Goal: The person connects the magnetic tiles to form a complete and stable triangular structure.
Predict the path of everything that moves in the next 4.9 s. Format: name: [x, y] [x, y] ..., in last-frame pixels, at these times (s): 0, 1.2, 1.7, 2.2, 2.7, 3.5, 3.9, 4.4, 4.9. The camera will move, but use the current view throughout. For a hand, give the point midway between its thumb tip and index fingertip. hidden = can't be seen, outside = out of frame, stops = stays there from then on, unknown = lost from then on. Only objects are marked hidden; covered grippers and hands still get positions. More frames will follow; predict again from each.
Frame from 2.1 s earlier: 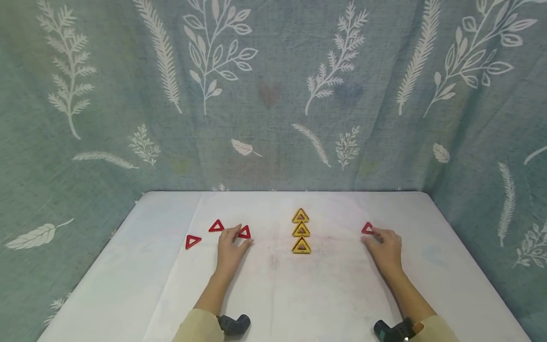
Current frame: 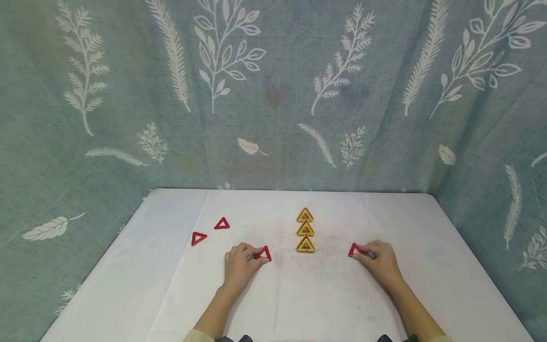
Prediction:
red and yellow triangular magnetic tile: [264, 255] [290, 276] [300, 284] [304, 283] stops
red and yellow triangular magnetic tile: [355, 251] [336, 271] [328, 278] [321, 282] stops
left hand: [255, 254] [281, 275] [291, 282] [295, 281] [297, 281] [285, 280] [268, 275] [246, 267] [215, 258]
right hand: [346, 251] [324, 270] [316, 277] [310, 281] stops

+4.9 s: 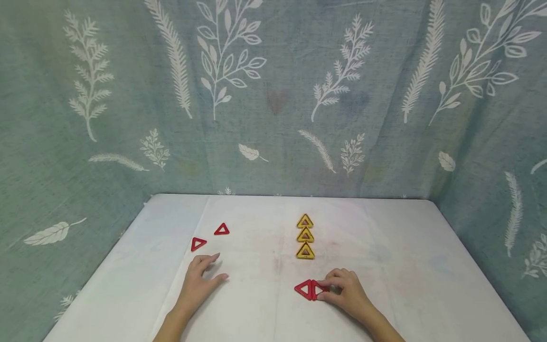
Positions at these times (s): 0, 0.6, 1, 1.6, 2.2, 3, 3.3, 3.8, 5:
red and yellow triangular magnetic tile: [198, 243] [198, 243] [198, 243] [201, 245] [209, 254] [215, 261] [220, 264] [234, 275] [263, 286]
left hand: [215, 264] [186, 249] [184, 243] [189, 244] [198, 253] [205, 261] [210, 264] [224, 274] [253, 287]

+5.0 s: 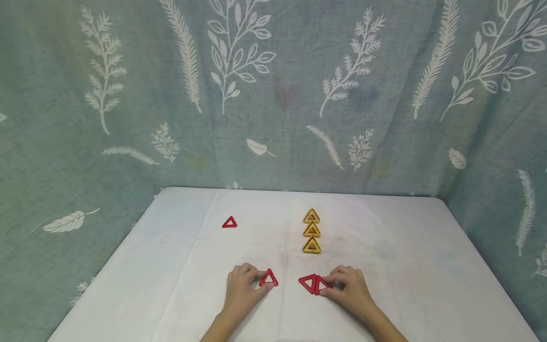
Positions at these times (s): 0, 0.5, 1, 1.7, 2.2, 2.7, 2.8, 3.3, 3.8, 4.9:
red and yellow triangular magnetic tile: [269, 278] [283, 281] [294, 285] [298, 286] [299, 291] [300, 295] [299, 295] [300, 296] [301, 298] [300, 301]
red and yellow triangular magnetic tile: [230, 222] [230, 222] [230, 222] [230, 222] [230, 222] [230, 222] [230, 222] [230, 222] [229, 224] [243, 235]
left hand: [260, 279] [274, 281] [286, 285] [289, 286] [283, 279] [254, 258] [248, 252] [224, 228] [217, 221] [234, 232]

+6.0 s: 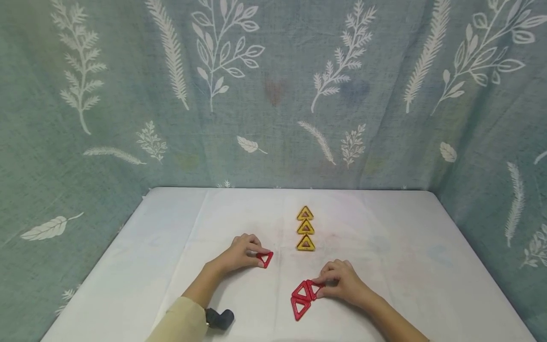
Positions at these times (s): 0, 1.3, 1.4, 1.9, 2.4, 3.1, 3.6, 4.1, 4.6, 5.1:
red and yellow triangular magnetic tile: [303, 292] [303, 291] [303, 291] [302, 289] [302, 290] [304, 290] [304, 289] [306, 284] [307, 278] [307, 278]
red and yellow triangular magnetic tile: [315, 289] [314, 286] [314, 286] [314, 284] [314, 284] [315, 285] [315, 282] [316, 279] [317, 273] [317, 272]
red and yellow triangular magnetic tile: [300, 308] [302, 306] [302, 306] [301, 304] [303, 306] [305, 306] [306, 305] [307, 300] [309, 293] [307, 293]
red and yellow triangular magnetic tile: [265, 258] [291, 280] [292, 280] [292, 282] [292, 282] [294, 283] [293, 283] [295, 278] [296, 273] [297, 270]
left hand: [258, 258] [283, 279] [283, 280] [285, 285] [286, 284] [287, 285] [285, 285] [286, 278] [283, 272] [284, 268]
right hand: [303, 286] [303, 283] [303, 283] [303, 282] [301, 285] [301, 286] [305, 283] [306, 280] [312, 274] [311, 272]

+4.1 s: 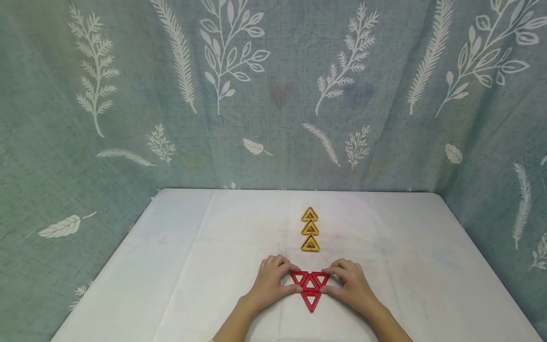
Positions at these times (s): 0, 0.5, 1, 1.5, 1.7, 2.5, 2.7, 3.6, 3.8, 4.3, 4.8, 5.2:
red and yellow triangular magnetic tile: [320, 278] [321, 273] [321, 272] [320, 271] [318, 272] [315, 279] [313, 279] [306, 277] stops
red and yellow triangular magnetic tile: [311, 299] [313, 293] [311, 293] [311, 293] [311, 293] [311, 298] [313, 297] [322, 283] [322, 283] [322, 282] [319, 281] [314, 281]
right hand: [310, 280] [316, 274] [315, 272] [313, 271] [310, 274] [302, 282] [300, 289] [313, 282] [316, 284] [315, 284] [309, 281] [305, 282]

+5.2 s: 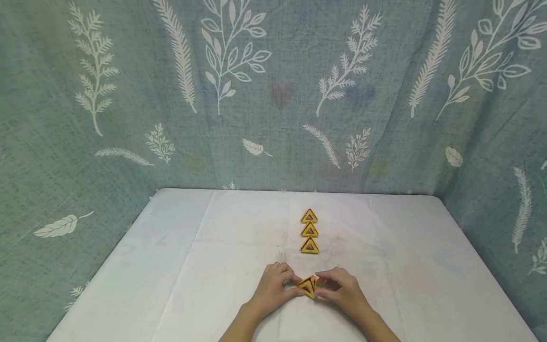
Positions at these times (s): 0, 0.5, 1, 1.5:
red and yellow triangular magnetic tile: [309, 288] [309, 286] [309, 279] [309, 272]
red and yellow triangular magnetic tile: [308, 280] [307, 279] [306, 273] [306, 267]
red and yellow triangular magnetic tile: [314, 284] [315, 281] [314, 274] [314, 268]
red and yellow triangular magnetic tile: [307, 288] [308, 286] [309, 278] [309, 271]
left hand: [292, 287] [293, 284] [294, 279] [293, 272]
right hand: [305, 285] [303, 284] [304, 280] [303, 274]

